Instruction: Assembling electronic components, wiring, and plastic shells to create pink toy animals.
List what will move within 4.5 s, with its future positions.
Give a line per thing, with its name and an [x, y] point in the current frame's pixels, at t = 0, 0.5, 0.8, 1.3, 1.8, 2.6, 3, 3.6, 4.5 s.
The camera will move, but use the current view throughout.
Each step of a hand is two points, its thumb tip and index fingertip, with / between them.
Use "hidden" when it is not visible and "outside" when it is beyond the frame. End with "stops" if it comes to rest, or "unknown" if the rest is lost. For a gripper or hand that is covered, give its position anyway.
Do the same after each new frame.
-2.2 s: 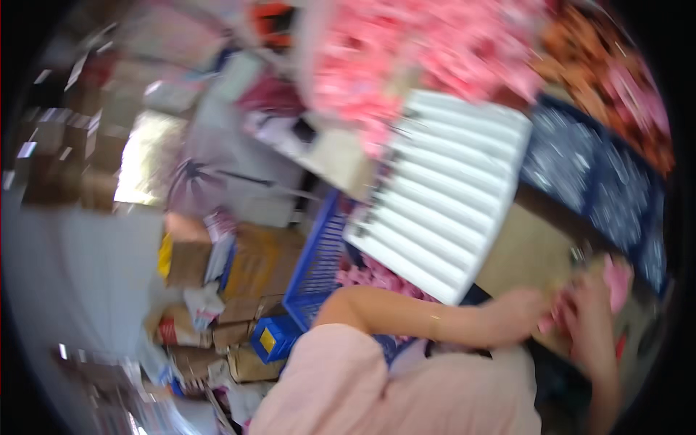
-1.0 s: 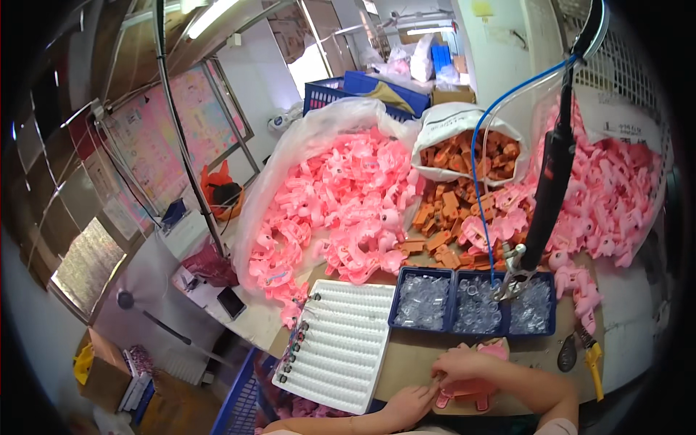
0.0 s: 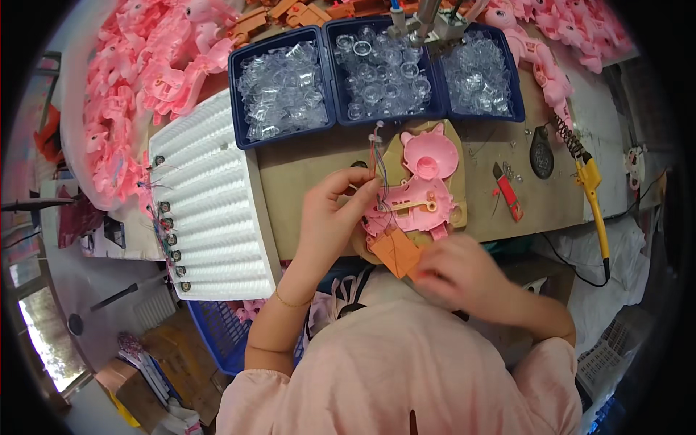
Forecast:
orange gearbox module: [397, 252] [399, 249] [399, 249] [399, 249] [399, 249] [399, 249] [402, 247] [396, 212] [419, 202]
bundle of thin coloured wires: [380, 174] [395, 160] [401, 176] [404, 181] [404, 172] [411, 166] [388, 152] [370, 162] [370, 162]
left hand: [373, 185]/[371, 181] [395, 181]/[393, 161] [412, 191]/[403, 170] [397, 198]/[396, 165] [391, 179]/[393, 166] [402, 178]/[397, 167] [376, 166]/[372, 156] [362, 247]/[372, 224] [400, 225]/[414, 187]
right hand: [423, 284]/[430, 272] [402, 151]/[394, 126] [432, 206]/[429, 192] [453, 225]/[449, 212] [408, 205]/[406, 199] [410, 201]/[407, 193] [427, 277]/[424, 226] [432, 228]/[406, 186] [435, 220]/[440, 186]

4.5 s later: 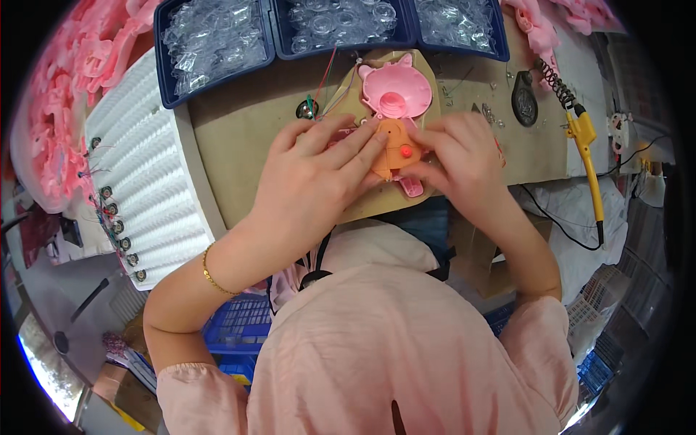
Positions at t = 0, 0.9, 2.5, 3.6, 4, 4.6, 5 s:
small round speaker: [308, 110] [308, 110] [428, 98] [386, 103] [393, 106] stops
bundle of thin coloured wires: [331, 96] [331, 96] [369, 105] [358, 111] [365, 119] [353, 125] [374, 145]
left hand: [367, 178]/[384, 132] [374, 181]/[381, 140] [349, 136]/[351, 128] [351, 120]/[360, 110] [355, 129]/[359, 117] [341, 136]/[349, 123] [355, 195]/[368, 164]
right hand: [410, 171]/[417, 130] [414, 165]/[415, 125] [403, 102]/[406, 95] [401, 106]/[407, 89] [411, 105]/[401, 91] [403, 125]/[399, 114] [440, 172]/[440, 158]

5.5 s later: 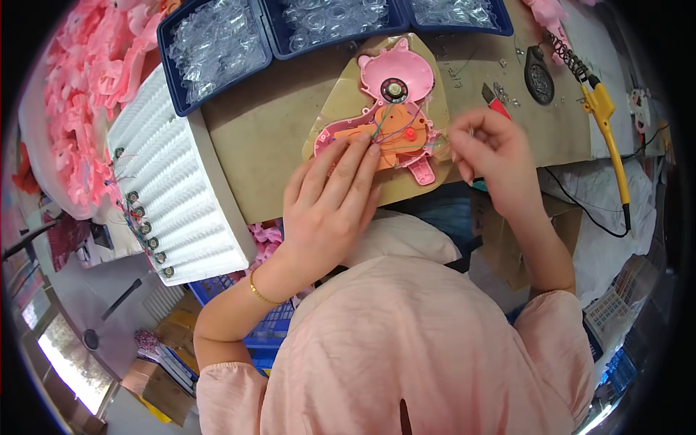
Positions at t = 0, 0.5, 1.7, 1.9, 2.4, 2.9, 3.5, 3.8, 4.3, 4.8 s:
bundle of thin coloured wires: [380, 130] [364, 135] stops
small clear plastic cap: hidden hidden hidden hidden hidden [367, 18] [454, 154] [437, 144] stops
pink pony shell half with eye and legs: hidden hidden hidden hidden hidden hidden [125, 181] [175, 125] [335, 122] [251, 109]
left hand: [367, 187]/[372, 149] [376, 188]/[397, 155] [393, 194]/[402, 166] [388, 203]/[394, 173] [355, 172]/[367, 137] [117, 69]/[117, 64] [108, 203]/[132, 148] [173, 168]/[166, 115] [310, 178]/[272, 107] [245, 139]/[258, 123]
right hand: [453, 138]/[445, 132] [448, 194]/[452, 180] [445, 141]/[446, 127] [437, 140]/[447, 122] [334, 20]/[336, 22] [377, 36]/[373, 23] [455, 168]/[454, 142] [440, 159]/[448, 129] [423, 85]/[384, 38] [424, 100]/[411, 94]

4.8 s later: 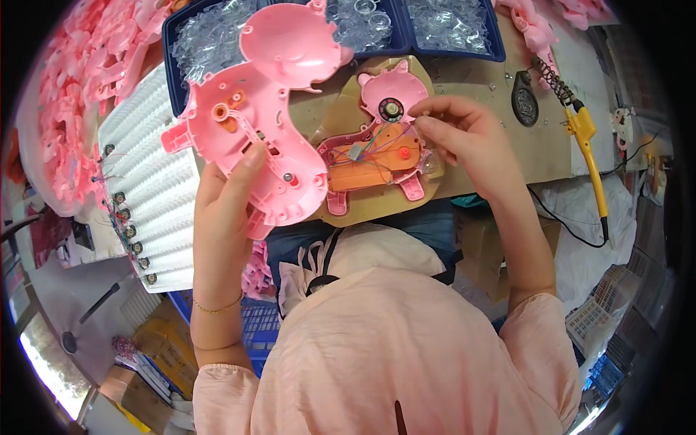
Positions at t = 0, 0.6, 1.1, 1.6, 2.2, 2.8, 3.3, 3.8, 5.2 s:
pink pony shell half with eye and legs: [259, 117] [347, 125] [347, 132] [350, 137] [429, 145] [390, 141] [394, 135] [378, 154] [331, 157]
left hand: [252, 147]/[262, 133] [347, 174]/[333, 147] [350, 181]/[340, 163] [351, 180]/[339, 162] [366, 161]/[384, 117] [357, 200]/[367, 166] [367, 212]/[389, 170] [371, 212]/[395, 175] [345, 190]/[332, 145]
right hand: [421, 121]/[409, 114] [384, 187]/[383, 173] [364, 170]/[368, 159] [368, 176]/[375, 167] [425, 152]/[389, 105] [406, 157]/[379, 122] [387, 136]/[376, 113] [395, 168]/[377, 112] [413, 179]/[358, 126]

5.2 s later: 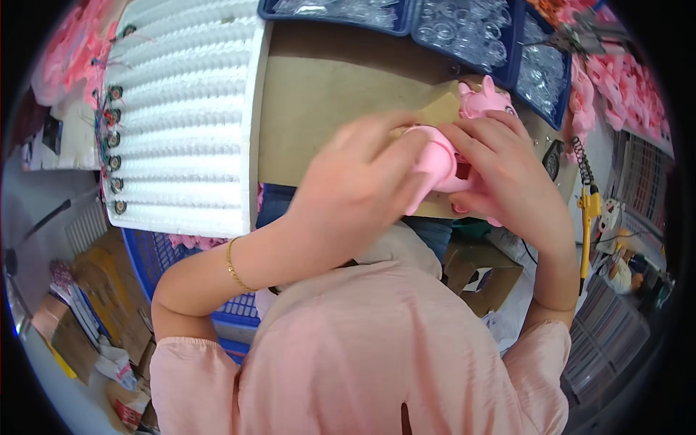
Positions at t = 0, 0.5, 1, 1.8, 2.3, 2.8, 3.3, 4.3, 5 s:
hanging black power screwdriver: [593, 38] [593, 38] [593, 38] [593, 38] [603, 26] [620, 68] [601, 75] [641, 156] [641, 167]
left hand: [418, 181]/[436, 136] [432, 194]/[483, 152] [444, 199]/[468, 151] [452, 197]/[474, 149] [471, 174]/[470, 150] [493, 99]/[493, 87] [476, 154]/[492, 116] [453, 157]/[479, 114] [460, 144]/[479, 114]
right hand: [468, 194]/[449, 128] [472, 210]/[461, 226] [500, 103]/[495, 97] [541, 77]/[525, 87] unknown

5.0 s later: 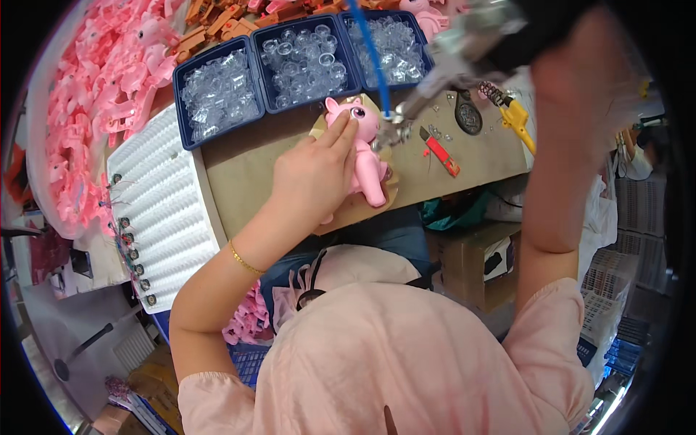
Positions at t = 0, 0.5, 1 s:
hanging black power screwdriver: [511, 35] [463, 102] [516, 3]
left hand: [348, 157]/[349, 126] [342, 159]/[349, 126] [294, 97]/[294, 96]

